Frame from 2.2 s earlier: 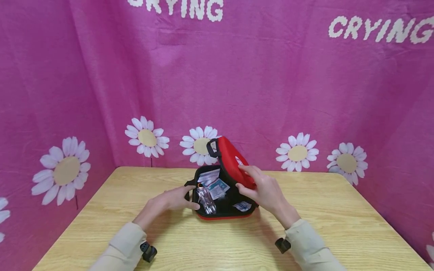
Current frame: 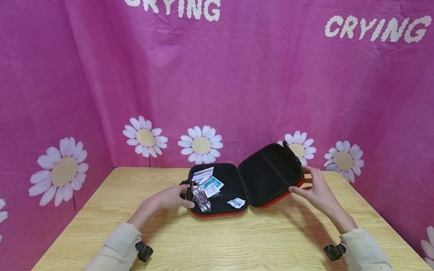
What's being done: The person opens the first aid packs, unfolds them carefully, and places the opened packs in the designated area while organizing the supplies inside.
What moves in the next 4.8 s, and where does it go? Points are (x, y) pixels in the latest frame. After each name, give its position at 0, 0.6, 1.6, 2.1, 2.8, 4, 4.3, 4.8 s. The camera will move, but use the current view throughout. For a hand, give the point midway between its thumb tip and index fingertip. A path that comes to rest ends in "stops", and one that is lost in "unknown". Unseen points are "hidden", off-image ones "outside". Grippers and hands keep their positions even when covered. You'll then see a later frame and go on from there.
red first aid case with black lining: (243, 185) (243, 188) (243, 192) stops
left hand: (196, 192) (194, 192) (191, 193) (190, 193) (192, 182) stops
right hand: (295, 175) (296, 189) (301, 204) (306, 208) (287, 193) (240, 182) (233, 181) (224, 181)

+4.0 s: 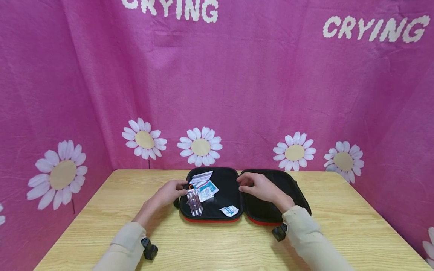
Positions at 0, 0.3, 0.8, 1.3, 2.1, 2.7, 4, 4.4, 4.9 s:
teal and white sachet: (207, 187) (207, 187) (207, 187) (207, 187) (208, 187) (217, 182) (242, 174) (252, 174) (266, 174)
right hand: (240, 183) (232, 182) (223, 182) (219, 184) (218, 187) (227, 182) (252, 176) (262, 175) (275, 176)

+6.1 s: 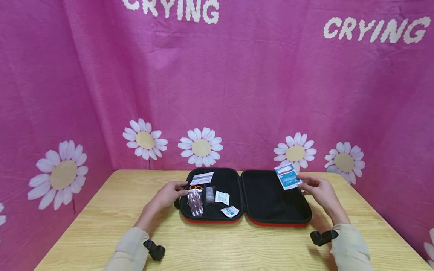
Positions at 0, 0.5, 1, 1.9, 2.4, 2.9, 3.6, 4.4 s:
teal and white sachet: (288, 177) (290, 181) (289, 188) (278, 193) (276, 190) (276, 189) (274, 192) (265, 191)
right hand: (297, 177) (298, 180) (297, 186) (287, 197) (285, 196) (284, 193) (282, 191) (274, 186)

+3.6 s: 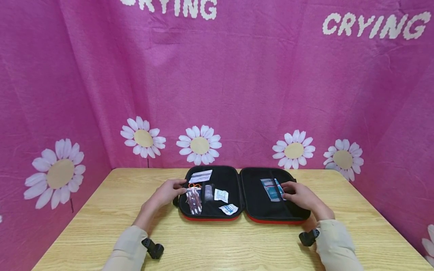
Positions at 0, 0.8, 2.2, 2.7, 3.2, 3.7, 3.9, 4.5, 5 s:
teal and white sachet: (273, 190) (264, 189) (258, 187) stops
right hand: (281, 188) (273, 183) (263, 177) (250, 177) (238, 181) (231, 185) (229, 187) (226, 193) (230, 191)

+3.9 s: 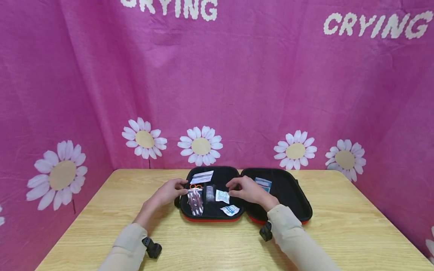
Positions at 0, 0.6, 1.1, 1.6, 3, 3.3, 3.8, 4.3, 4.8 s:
small white square wipe packet: (222, 196) (222, 199) (225, 195) (231, 188) (268, 178) (277, 182) (287, 189) (285, 195) (277, 197)
right hand: (230, 188) (227, 194) (231, 192) (237, 185) (272, 171) (281, 175) (289, 181) (287, 187) (278, 190)

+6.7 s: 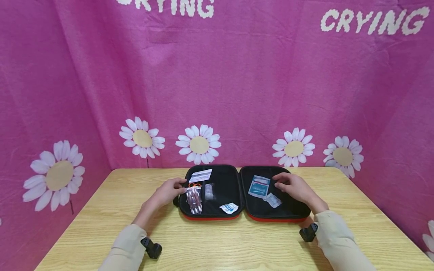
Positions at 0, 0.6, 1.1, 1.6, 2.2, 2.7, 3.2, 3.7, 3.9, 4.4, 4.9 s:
right hand: (274, 180) (263, 176) (248, 174) (236, 174) (227, 174) (224, 174) (219, 174) (214, 175) (211, 175) (209, 177) (213, 170)

